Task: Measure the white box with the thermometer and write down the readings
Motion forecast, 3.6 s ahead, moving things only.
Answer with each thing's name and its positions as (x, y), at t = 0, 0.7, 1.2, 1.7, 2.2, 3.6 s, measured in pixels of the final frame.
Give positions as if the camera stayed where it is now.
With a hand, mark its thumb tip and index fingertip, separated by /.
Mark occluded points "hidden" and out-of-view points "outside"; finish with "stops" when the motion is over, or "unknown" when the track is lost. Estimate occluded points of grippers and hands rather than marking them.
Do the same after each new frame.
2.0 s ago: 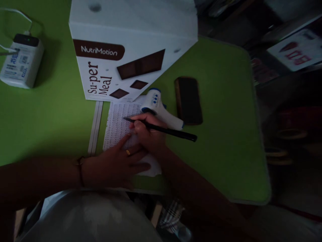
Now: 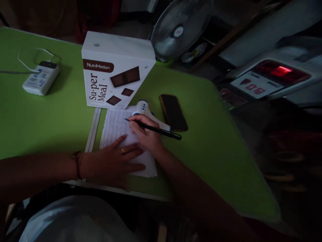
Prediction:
black pen: (153, 129) (131, 141) (132, 141) (132, 141) (132, 139) (131, 138)
left hand: (125, 187)/(141, 167) (142, 198)/(136, 184) (127, 167)/(121, 163) (131, 172)/(124, 162) (129, 171)/(124, 161) (129, 175)/(124, 160)
right hand: (131, 122)/(128, 121) (137, 129)/(122, 125) (127, 132)/(120, 129) stops

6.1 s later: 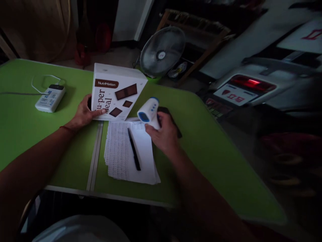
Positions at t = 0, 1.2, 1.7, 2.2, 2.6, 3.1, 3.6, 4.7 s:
black pen: (134, 149) (134, 149) (134, 149) (134, 149) (134, 149) (134, 149) (134, 149) (150, 137)
white NutriMotion box: (116, 93) (124, 101) (125, 101) (125, 101) (125, 99) (111, 89) stops
white and blue infrared thermometer: (150, 114) (140, 127) (139, 128) (139, 129) (142, 128) (144, 125) (142, 126) (136, 123)
left hand: (106, 111)/(97, 100) (115, 120)/(111, 108) (115, 122)/(111, 109) (116, 121)/(113, 112) (114, 118)/(110, 106) (105, 110)/(96, 94) (106, 109)/(90, 80) (128, 187)/(140, 157)
right hand: (143, 126)/(150, 115) (130, 132)/(128, 125) (129, 133)/(128, 132) (127, 133)/(127, 133) (128, 134)/(130, 134) (137, 131)/(147, 132) (136, 130)/(142, 123) (136, 126)/(126, 127)

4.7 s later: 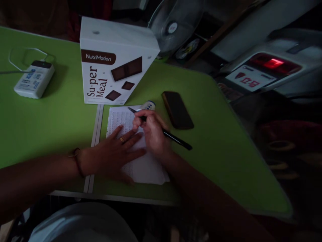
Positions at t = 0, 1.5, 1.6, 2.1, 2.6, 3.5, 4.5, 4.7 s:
right hand: (143, 115)/(131, 117) (133, 123)/(132, 124) (134, 122)/(132, 124) (135, 123)/(133, 124) (135, 122)/(134, 124) (137, 123)/(136, 126) (134, 123)/(132, 125) (134, 124)/(133, 126)

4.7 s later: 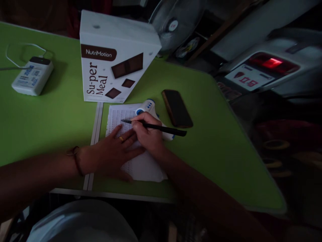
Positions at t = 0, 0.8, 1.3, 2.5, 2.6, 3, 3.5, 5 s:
left hand: (132, 181)/(145, 148) (132, 181)/(145, 148) (132, 180)/(145, 148) (131, 179)/(144, 147) (131, 179)/(144, 148) (131, 179)/(144, 148) (128, 179)/(144, 148) (127, 176)/(141, 147)

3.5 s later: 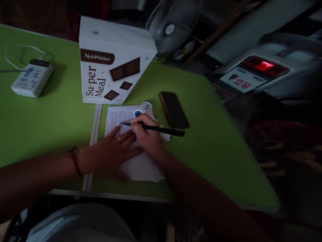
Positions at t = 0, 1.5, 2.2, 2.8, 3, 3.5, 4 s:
right hand: (133, 123)/(132, 126) (133, 124)/(132, 127) (131, 123)/(127, 120) (131, 124)/(132, 122) (130, 123)/(131, 125) (132, 121)/(130, 121) (132, 125)/(128, 122)

